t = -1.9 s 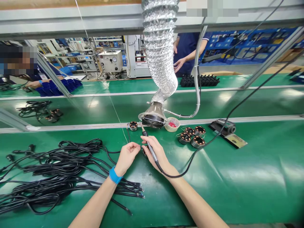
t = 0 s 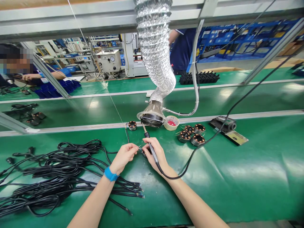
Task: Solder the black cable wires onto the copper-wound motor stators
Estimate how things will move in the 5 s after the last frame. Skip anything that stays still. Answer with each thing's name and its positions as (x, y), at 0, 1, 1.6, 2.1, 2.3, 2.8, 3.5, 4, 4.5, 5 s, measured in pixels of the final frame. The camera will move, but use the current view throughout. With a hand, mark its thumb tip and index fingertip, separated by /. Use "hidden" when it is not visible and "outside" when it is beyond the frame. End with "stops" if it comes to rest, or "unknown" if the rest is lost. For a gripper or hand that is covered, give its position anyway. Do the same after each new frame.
grey soldering iron: (152, 151) (169, 155) (172, 154) (170, 156) (168, 155) (152, 153) (150, 159) (149, 160) (152, 160) (155, 156)
left hand: (140, 146)/(138, 151) (141, 147)/(138, 152) (141, 147)/(138, 152) (142, 147)/(138, 153) (143, 147)/(139, 152) (142, 148)/(139, 152) (141, 154)/(140, 153) (142, 153)/(139, 154) stops
right hand: (146, 148)/(143, 140) (156, 149)/(151, 153) (159, 147)/(154, 150) (159, 147)/(154, 150) (157, 147)/(152, 148) (146, 149)/(143, 141) (144, 153)/(138, 147) (143, 154)/(137, 148) (146, 153)/(141, 146) (147, 151)/(145, 144)

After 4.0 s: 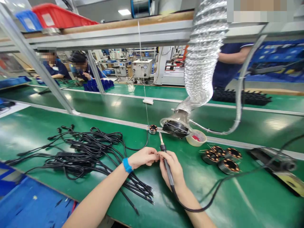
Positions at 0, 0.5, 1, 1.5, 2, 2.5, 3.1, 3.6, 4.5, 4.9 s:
grey soldering iron: (168, 168) (171, 169) (175, 167) (181, 168) (197, 180) (197, 176) stops
right hand: (162, 160)/(158, 152) (165, 160)/(162, 151) (167, 159)/(167, 151) (173, 156)/(172, 149) (185, 165)/(175, 169) (184, 162)/(174, 166) stops

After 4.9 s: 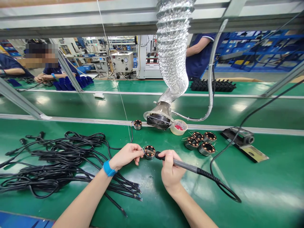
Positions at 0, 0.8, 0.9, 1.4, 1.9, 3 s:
grey soldering iron: (180, 163) (182, 164) (182, 164) (181, 164) (184, 162) (216, 160)
copper-wound motor stator: (150, 152) (150, 152) (150, 152) (150, 152) (150, 152) (140, 130)
thin solder wire: (126, 117) (125, 116) (126, 115) (125, 115) (123, 114) (128, 109)
left hand: (146, 152)/(143, 156) (146, 154)/(141, 156) (147, 152)/(142, 157) (145, 148)/(141, 152) (145, 146)/(141, 152) (143, 138)/(142, 132)
right hand: (168, 151)/(158, 156) (170, 151)/(161, 155) (170, 151)/(161, 155) (170, 151)/(161, 155) (172, 149)/(162, 152) (209, 151)/(209, 144)

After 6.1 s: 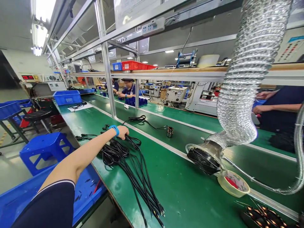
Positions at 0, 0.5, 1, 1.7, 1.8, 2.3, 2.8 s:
copper-wound motor stator: (256, 222) (256, 222) (256, 222) outside (244, 227) (225, 218) (224, 218)
thin solder wire: hidden (156, 135) (169, 141) (168, 143) (168, 143) (171, 142) (170, 140)
bundled black cable: (127, 139) (133, 138) (140, 141) stops
left hand: (124, 138)/(127, 136) (142, 157)/(145, 157) (158, 171)/(160, 173) (170, 187)/(166, 184) (172, 188)/(170, 184) (180, 187)/(178, 186) (180, 186)/(178, 186)

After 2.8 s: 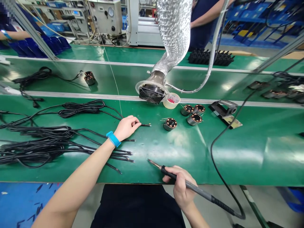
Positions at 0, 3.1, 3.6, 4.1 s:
thin solder wire: (116, 87) hidden (122, 81) (115, 81)

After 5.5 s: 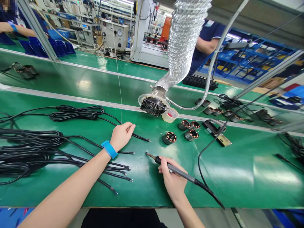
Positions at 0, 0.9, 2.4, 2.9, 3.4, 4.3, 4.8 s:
grey soldering iron: (173, 169) (172, 166) hidden hidden (206, 145) hidden hidden
thin solder wire: (120, 95) (119, 93) (129, 96) (132, 97) hidden hidden (131, 98)
left hand: (134, 126)/(133, 131) (135, 127)/(134, 131) (141, 130)/(141, 130) (144, 133)/(144, 133) (142, 133)/(144, 135) (141, 132)/(144, 132) (143, 133)/(144, 132)

